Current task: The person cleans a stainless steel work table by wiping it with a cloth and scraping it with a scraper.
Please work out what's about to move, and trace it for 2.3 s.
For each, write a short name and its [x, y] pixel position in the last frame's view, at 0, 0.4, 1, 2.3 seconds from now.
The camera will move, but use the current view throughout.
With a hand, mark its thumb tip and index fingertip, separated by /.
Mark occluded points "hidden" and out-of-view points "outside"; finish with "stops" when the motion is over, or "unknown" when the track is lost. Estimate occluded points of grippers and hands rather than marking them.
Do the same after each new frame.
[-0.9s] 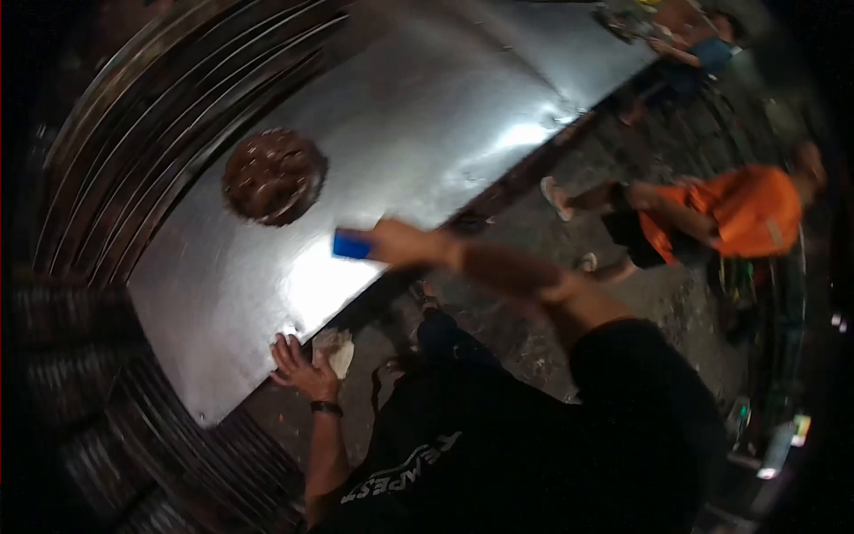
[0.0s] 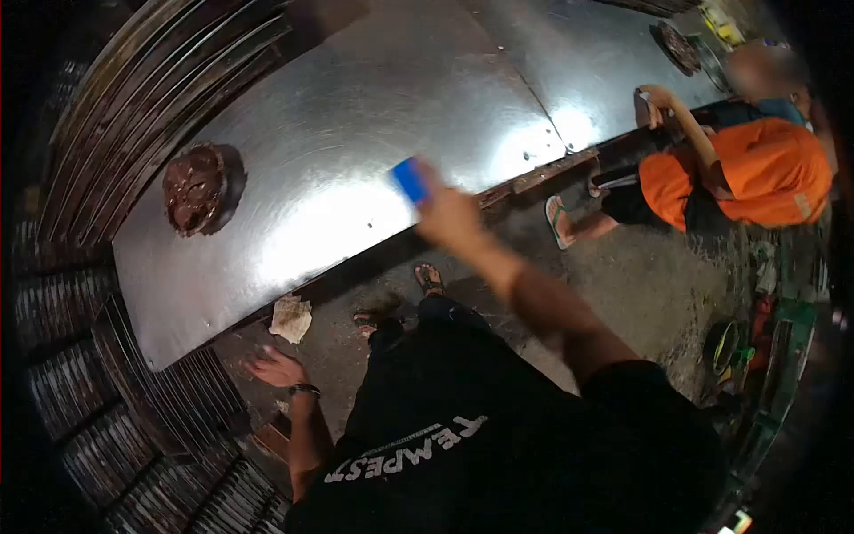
blue plastic scraper: [410, 180] [524, 88] [239, 308] [285, 210]
left hand: [265, 346]/[250, 353] [352, 429]/[346, 437] [350, 424]/[351, 427] [384, 427]/[389, 430]
right hand: [425, 203]/[425, 155] [521, 91]/[539, 65] [262, 308]/[227, 289] [311, 216]/[276, 186]

